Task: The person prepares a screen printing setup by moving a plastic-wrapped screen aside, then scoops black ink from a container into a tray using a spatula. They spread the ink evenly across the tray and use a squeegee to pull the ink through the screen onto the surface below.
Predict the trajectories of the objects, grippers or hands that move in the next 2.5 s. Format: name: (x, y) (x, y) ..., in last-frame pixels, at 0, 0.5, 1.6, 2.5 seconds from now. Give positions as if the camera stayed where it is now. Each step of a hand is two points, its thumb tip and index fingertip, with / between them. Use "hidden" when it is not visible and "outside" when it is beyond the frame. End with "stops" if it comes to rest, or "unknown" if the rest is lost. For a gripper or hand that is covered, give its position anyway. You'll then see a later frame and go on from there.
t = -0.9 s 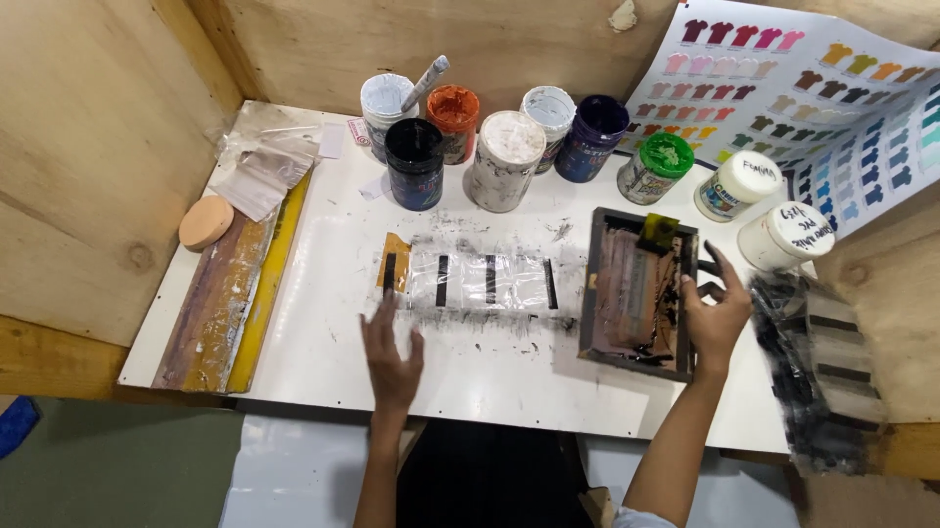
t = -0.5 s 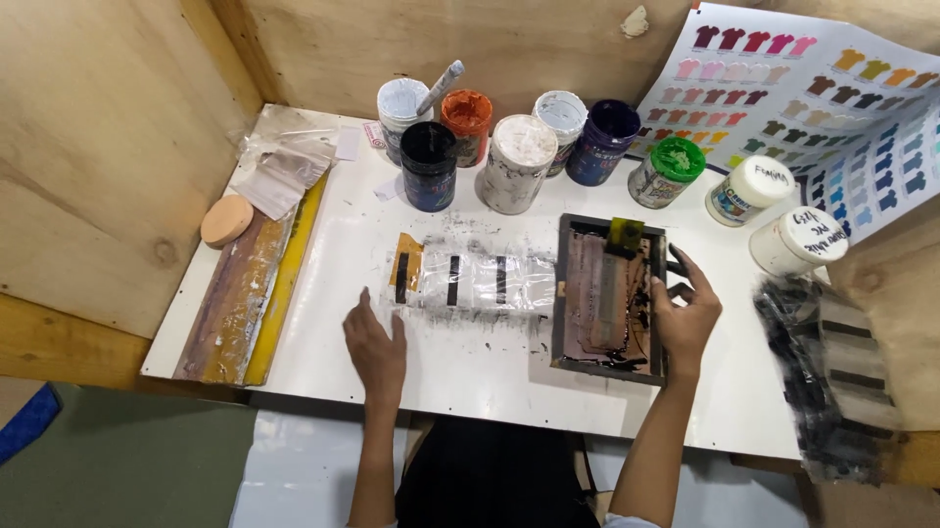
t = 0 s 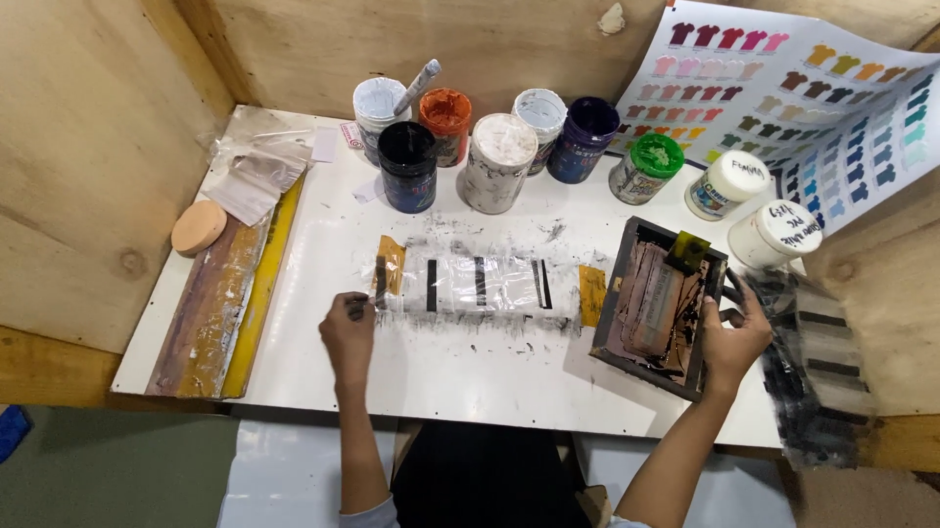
small wooden screen printing frame: (660, 308) (559, 287) (512, 293) (513, 292)
small yellow squeegee: (689, 249) (565, 228) (512, 238) (512, 252)
left hand: (371, 305)/(365, 300) (367, 308)/(333, 292) (497, 350)/(464, 307) (496, 349)/(462, 306)
right hand: (712, 302)/(734, 274) (596, 266)/(611, 234) (541, 273)/(547, 244) (513, 253)/(513, 248)

